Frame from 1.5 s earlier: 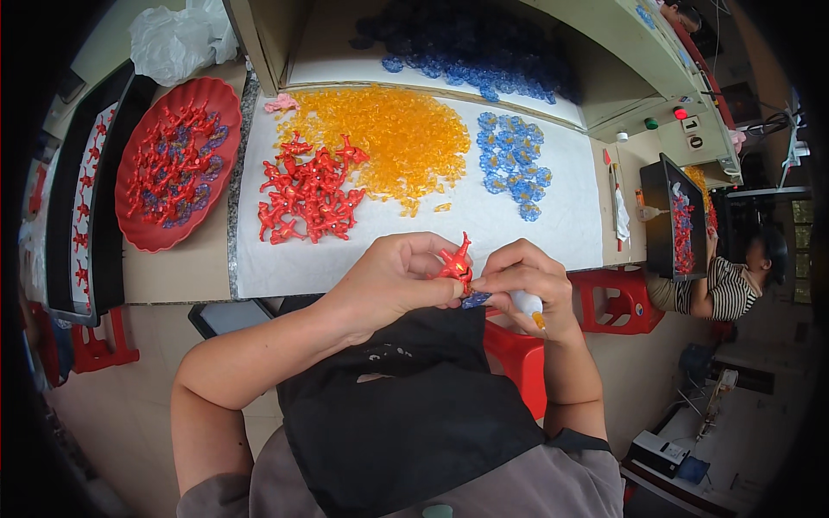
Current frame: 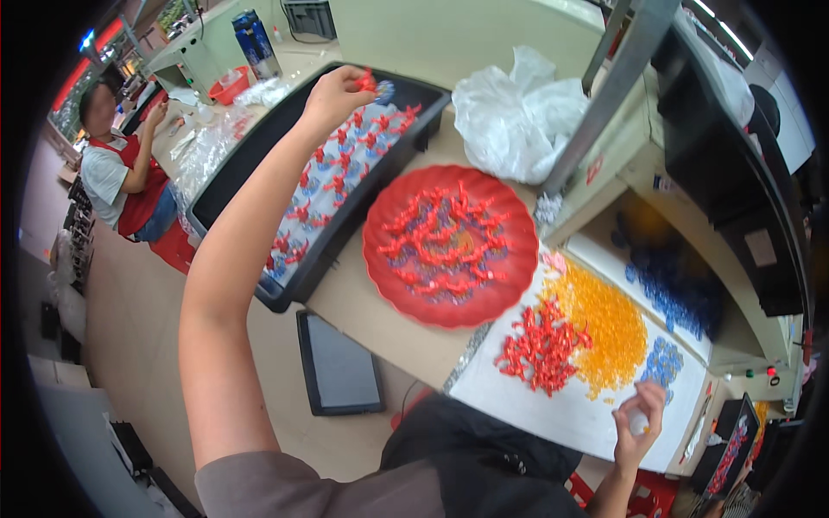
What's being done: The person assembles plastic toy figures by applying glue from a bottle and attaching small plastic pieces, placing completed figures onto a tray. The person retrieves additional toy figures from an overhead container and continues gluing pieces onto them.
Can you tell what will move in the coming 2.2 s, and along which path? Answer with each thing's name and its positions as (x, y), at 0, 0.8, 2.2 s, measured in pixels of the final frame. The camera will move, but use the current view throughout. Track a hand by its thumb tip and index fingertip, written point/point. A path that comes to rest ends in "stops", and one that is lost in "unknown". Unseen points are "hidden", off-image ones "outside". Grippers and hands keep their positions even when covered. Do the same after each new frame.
white glue bottle with yellow nozzle: (637, 420) (623, 440) (669, 485)
left hand: (370, 95)/(366, 82) (371, 53)/(371, 35) (613, 441)/(624, 422)
right hand: (614, 413)/(638, 391) (603, 431)/(622, 412) (662, 491)/(677, 475)

